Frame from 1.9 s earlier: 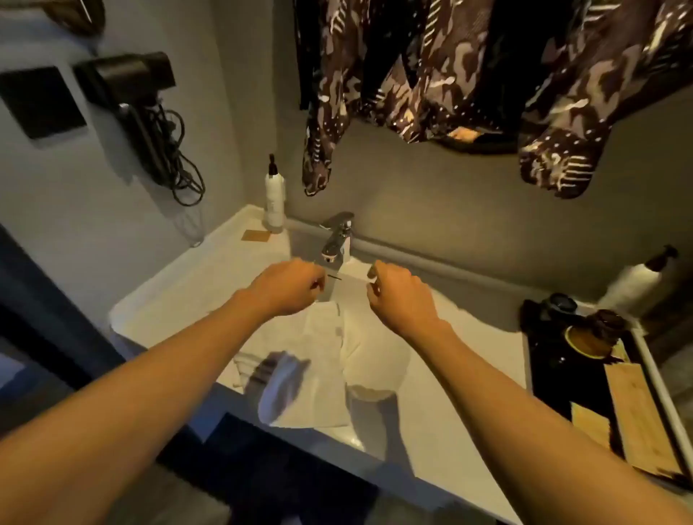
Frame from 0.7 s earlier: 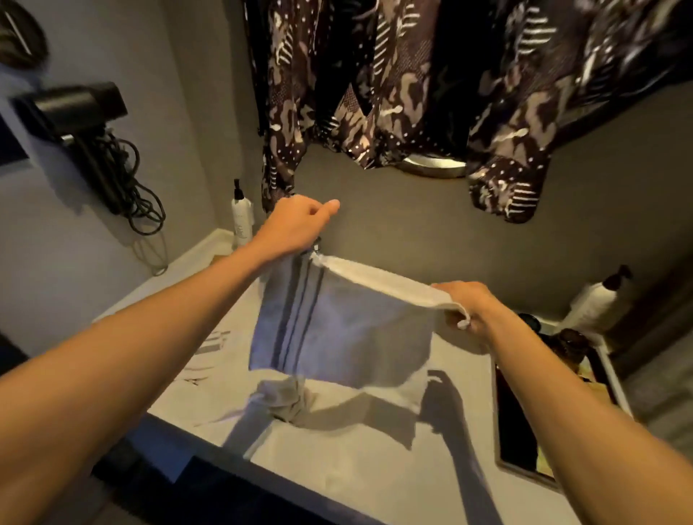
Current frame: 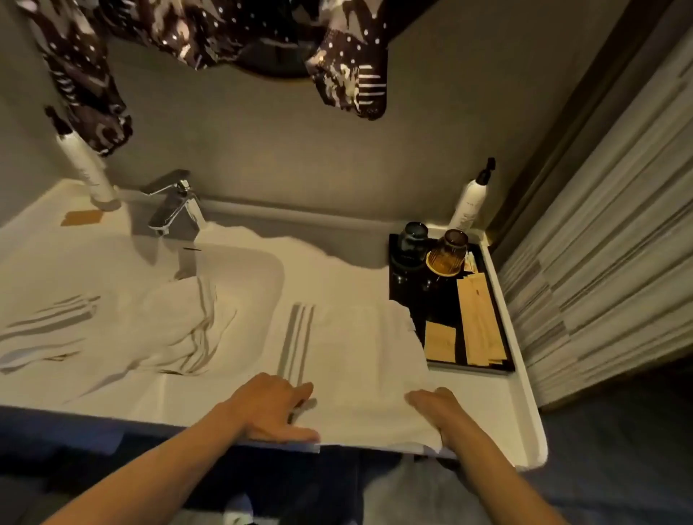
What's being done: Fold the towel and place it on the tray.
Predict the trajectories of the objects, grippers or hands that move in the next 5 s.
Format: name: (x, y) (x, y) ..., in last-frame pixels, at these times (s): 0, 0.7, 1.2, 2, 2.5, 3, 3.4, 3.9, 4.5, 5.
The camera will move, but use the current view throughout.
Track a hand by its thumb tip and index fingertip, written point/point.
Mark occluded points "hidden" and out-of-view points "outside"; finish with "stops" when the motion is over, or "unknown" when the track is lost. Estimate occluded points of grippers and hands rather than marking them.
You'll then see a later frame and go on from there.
small white striped towel: (357, 373) (335, 339) (336, 341) (349, 342) (366, 356) (331, 363) (330, 360) (309, 365) (361, 342) (426, 282)
left hand: (315, 435)/(294, 404) (284, 294)/(283, 274) (310, 363)/(319, 341) (309, 358)/(311, 356) (330, 345)/(341, 348) (317, 382)/(323, 373) (312, 358)/(327, 358) (298, 340)/(280, 329) (335, 314)/(346, 311) (404, 269)/(397, 258)
right hand: (405, 400)/(419, 403) (436, 321)/(406, 338) (380, 353)/(386, 319) (388, 319)/(393, 320) (397, 313)/(397, 316) (361, 355)/(377, 362) (344, 360)/(352, 354) (313, 367)/(333, 364) (372, 347)/(369, 332) (466, 272)/(475, 272)

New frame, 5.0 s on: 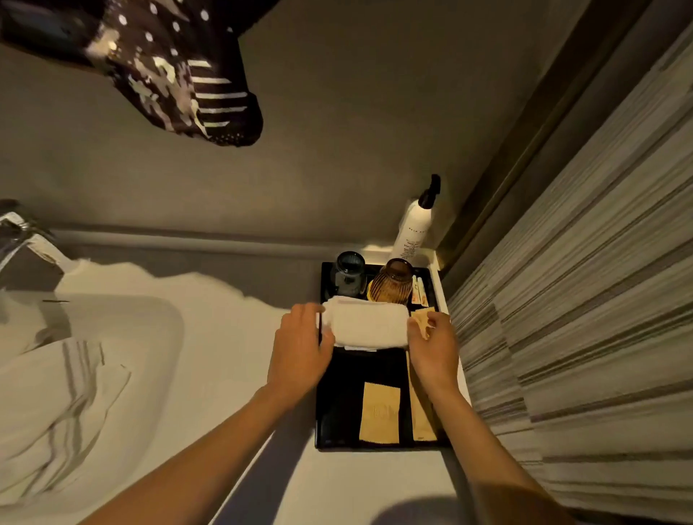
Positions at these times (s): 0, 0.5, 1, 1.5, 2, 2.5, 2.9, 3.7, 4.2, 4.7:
small white striped towel: (43, 406) (43, 406) (43, 406) (14, 431) (62, 376) (289, 408) (305, 431) (228, 419) (226, 451) (230, 440)
left hand: (329, 325)/(322, 309) (346, 353)/(355, 326) outside outside (20, 418)/(38, 381) outside/(336, 470) (236, 515)/(253, 486) (119, 515)/(129, 512) outside (103, 410)/(106, 406)
right hand: (409, 319)/(422, 315) (363, 339)/(363, 318) (49, 393)/(54, 379) (11, 448)/(13, 444) outside/(6, 387) (281, 389)/(331, 386) (324, 390)/(314, 403) (219, 512)/(229, 457) outside (290, 412)/(302, 413)

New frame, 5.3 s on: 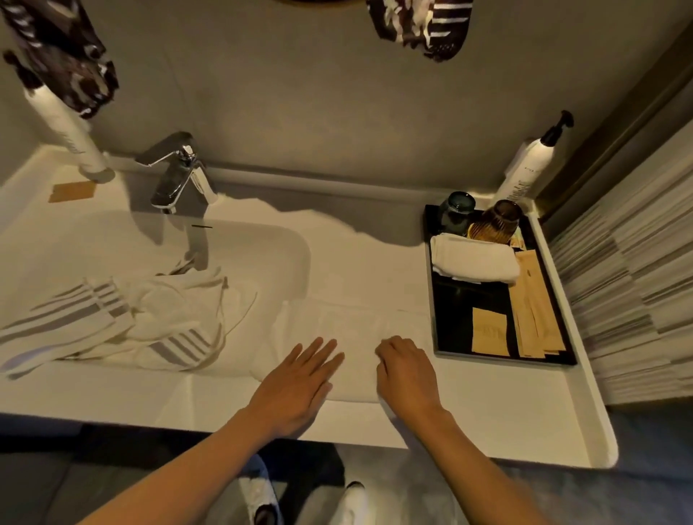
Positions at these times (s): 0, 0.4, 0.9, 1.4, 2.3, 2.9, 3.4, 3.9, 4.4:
small white striped towel: (346, 349) (342, 364) (364, 357) (368, 380) (376, 369) (338, 347) (335, 355) (401, 334) (469, 299)
left hand: (329, 380)/(340, 350) (316, 393)/(328, 374) (365, 401)/(371, 372) (335, 335)/(345, 350) (361, 377)/(370, 368) (340, 331)/(335, 340) (345, 322)/(336, 302) (376, 307)/(373, 311) (460, 278)/(453, 265)
right hand: (388, 368)/(379, 363) (386, 366)/(425, 354) (430, 354)/(429, 357) (360, 324)/(368, 352) (402, 362)/(414, 380) (336, 364)/(333, 369) (327, 377)/(339, 358) (431, 340)/(436, 330) (526, 280)/(543, 274)

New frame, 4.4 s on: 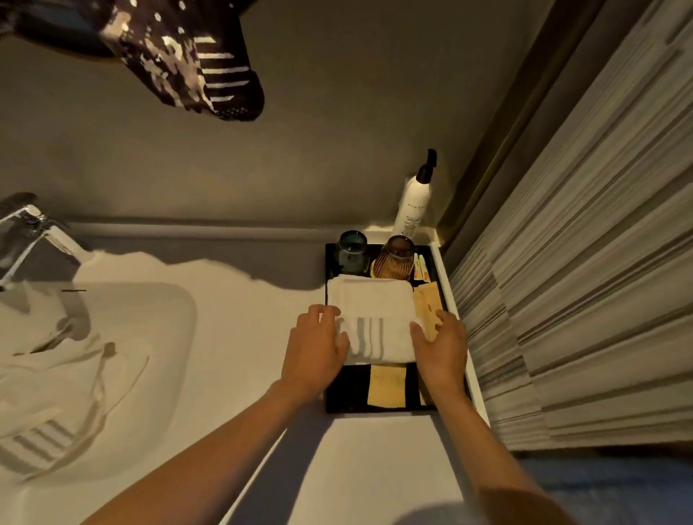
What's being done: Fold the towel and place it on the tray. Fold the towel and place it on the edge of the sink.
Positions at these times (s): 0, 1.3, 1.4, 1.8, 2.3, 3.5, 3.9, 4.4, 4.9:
large white striped towel: (49, 411) (49, 411) (49, 411) (44, 415) (26, 404) (169, 431) (194, 417) (147, 464) (162, 414)
left hand: (343, 330)/(338, 314) (103, 374)/(115, 351) (29, 415)/(39, 396) outside outside outside/(146, 508) (219, 522)/(221, 471) (201, 488)/(208, 486) (153, 457)/(147, 468)
right hand: (414, 323)/(434, 313) (185, 335)/(187, 330) (118, 357)/(122, 353) (17, 425)/(46, 415) outside (184, 507)/(200, 510) (249, 376)/(254, 387) (121, 437)/(127, 433) (162, 352)/(159, 345)

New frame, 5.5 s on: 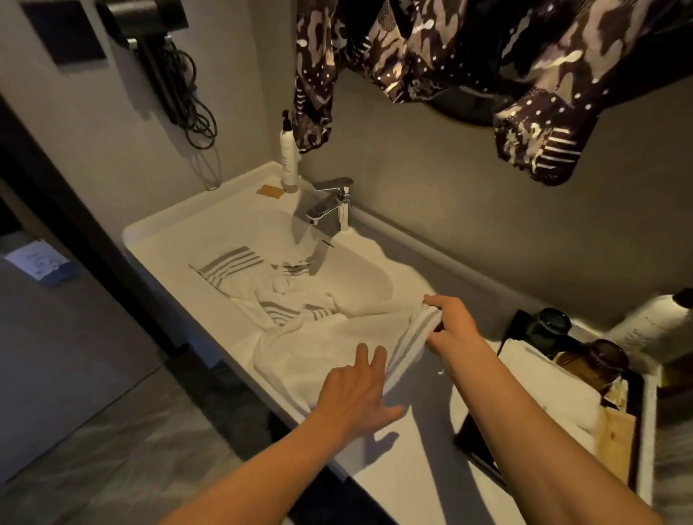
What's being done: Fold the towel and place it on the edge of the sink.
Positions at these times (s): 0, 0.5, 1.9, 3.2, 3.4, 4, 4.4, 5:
large white striped towel: (341, 352) (403, 330) (400, 240) (462, 404) (425, 390) (373, 372) (374, 373) (364, 381)
left hand: (405, 402)/(379, 351) (373, 386)/(393, 371) (358, 262)/(358, 245) outside (440, 432)/(445, 431) (297, 344)/(293, 337) (316, 339)/(317, 326) (309, 357)/(320, 337)
right hand: (418, 301)/(423, 304) (488, 306)/(479, 301) (490, 190)/(492, 198) (626, 345)/(652, 354) (491, 290)/(507, 291) (366, 316)/(368, 325) (367, 341)/(382, 322) (384, 373)/(403, 359)

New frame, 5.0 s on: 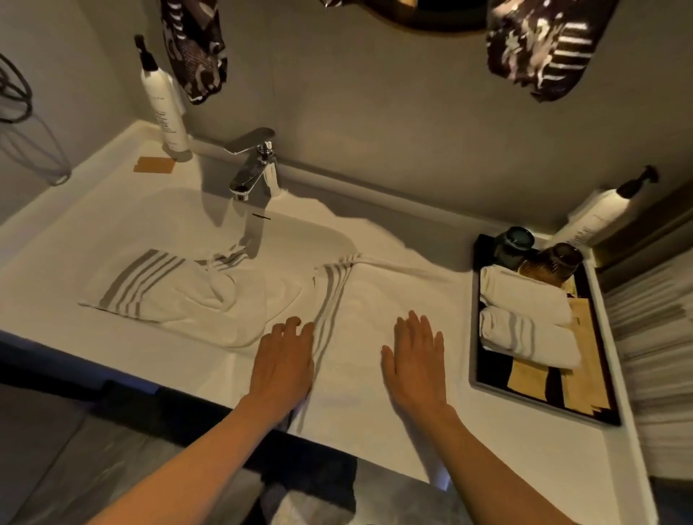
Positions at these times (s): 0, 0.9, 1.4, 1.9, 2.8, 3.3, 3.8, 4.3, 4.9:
large white striped towel: (374, 363) (372, 365) (370, 384) (385, 393) (374, 356) (375, 395) (427, 404) (390, 389) (394, 391)
left hand: (302, 361)/(307, 334) (357, 480)/(367, 425) (274, 472)/(306, 453) (317, 339)/(324, 332) (373, 349)/(383, 323) (364, 410)/(374, 378) (421, 419)/(435, 385) (344, 351)/(333, 339) (360, 396)/(359, 367)
right hand: (390, 347)/(402, 324) (383, 478)/(402, 436) outside/(411, 489) (465, 382)/(465, 388) (413, 355)/(415, 329) (437, 405)/(465, 391) (494, 401)/(496, 392) (390, 377)/(383, 391) (415, 384)/(443, 380)

